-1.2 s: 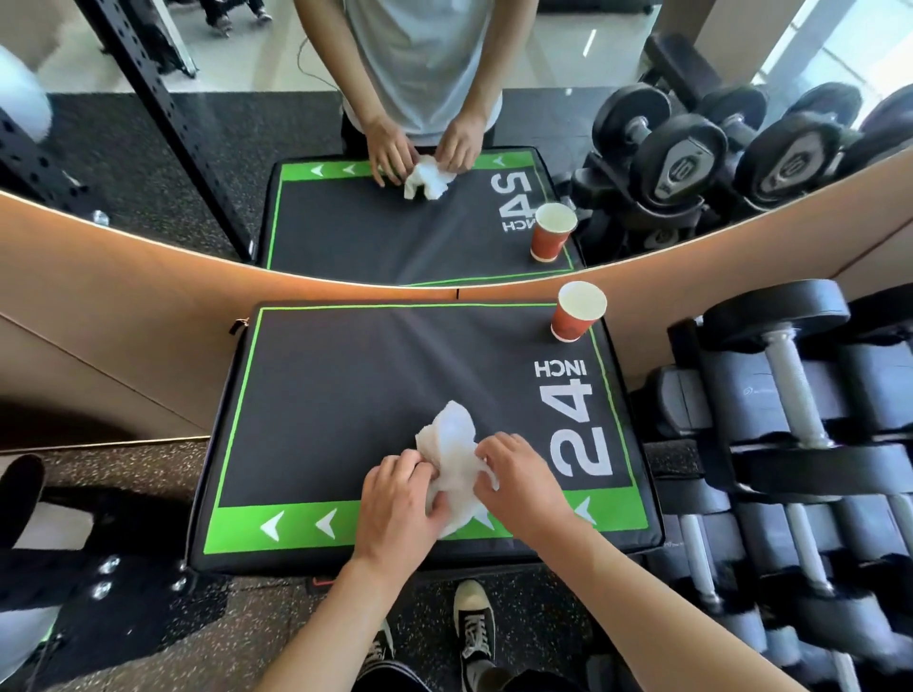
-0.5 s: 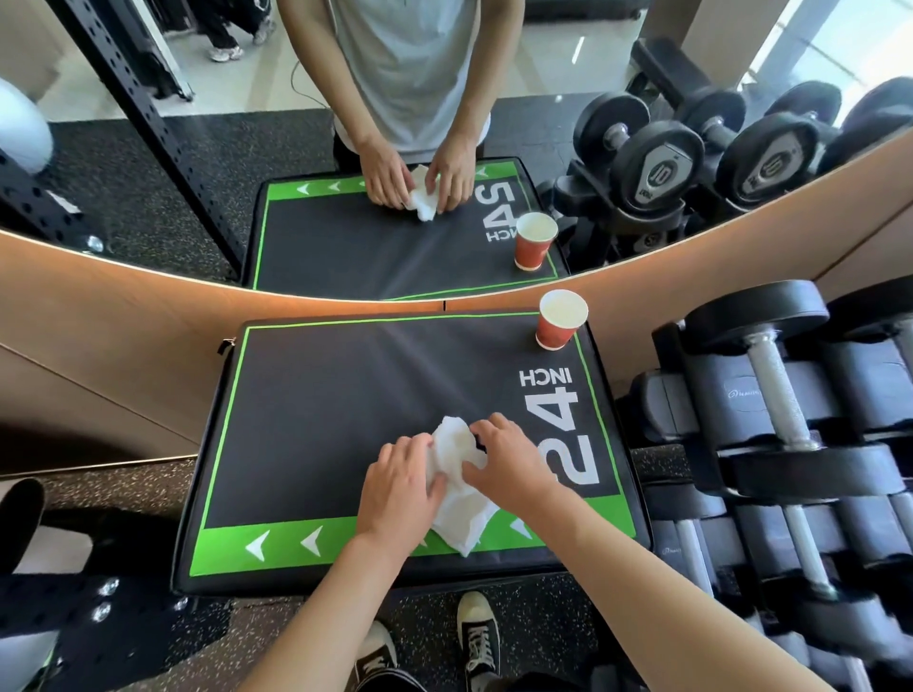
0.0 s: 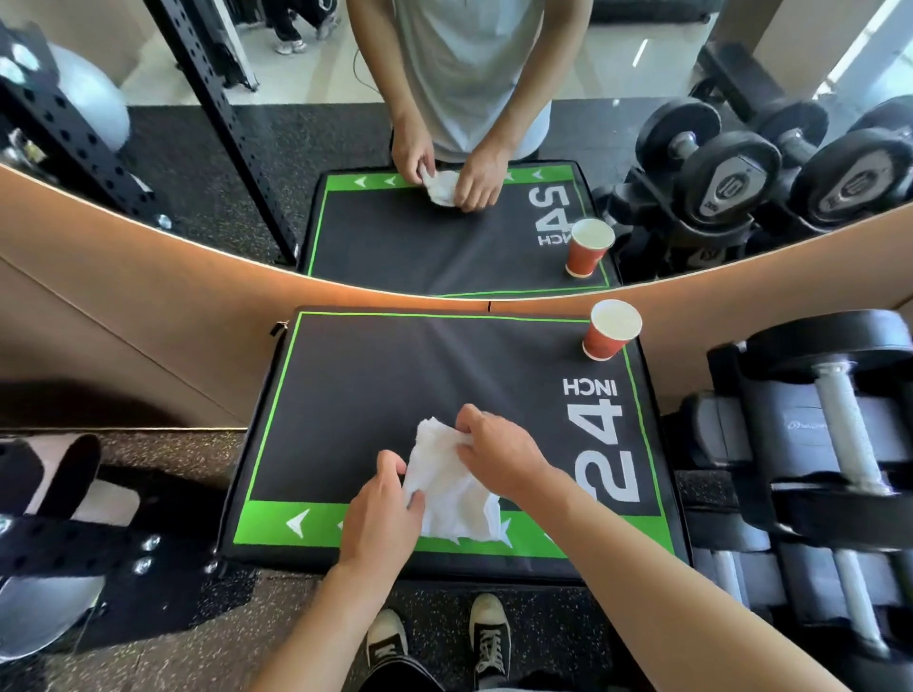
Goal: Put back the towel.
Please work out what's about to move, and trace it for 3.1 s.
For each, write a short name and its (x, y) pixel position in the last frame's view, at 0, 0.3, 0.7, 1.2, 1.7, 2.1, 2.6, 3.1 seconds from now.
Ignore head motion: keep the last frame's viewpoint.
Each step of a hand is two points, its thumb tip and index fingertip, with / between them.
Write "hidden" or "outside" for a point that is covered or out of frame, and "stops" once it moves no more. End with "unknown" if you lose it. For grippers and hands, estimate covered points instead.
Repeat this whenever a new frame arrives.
small white towel: (452, 485) (446, 483) (464, 488) (429, 479) (412, 470) (375, 434) (334, 360) (328, 350)
left hand: (419, 490)/(402, 480) (414, 468)/(388, 442) (432, 448)/(435, 447) (382, 451)/(397, 436) (412, 506)/(415, 466) (363, 457)/(374, 418) (316, 380)/(337, 348) (305, 370)/(332, 340)
right hand: (465, 441)/(466, 432) (453, 460)/(460, 426) (490, 463)/(491, 449) (483, 433)/(494, 418) (444, 496)/(432, 468) (399, 455)/(391, 425) (345, 381)/(350, 355) (350, 379)/(356, 350)

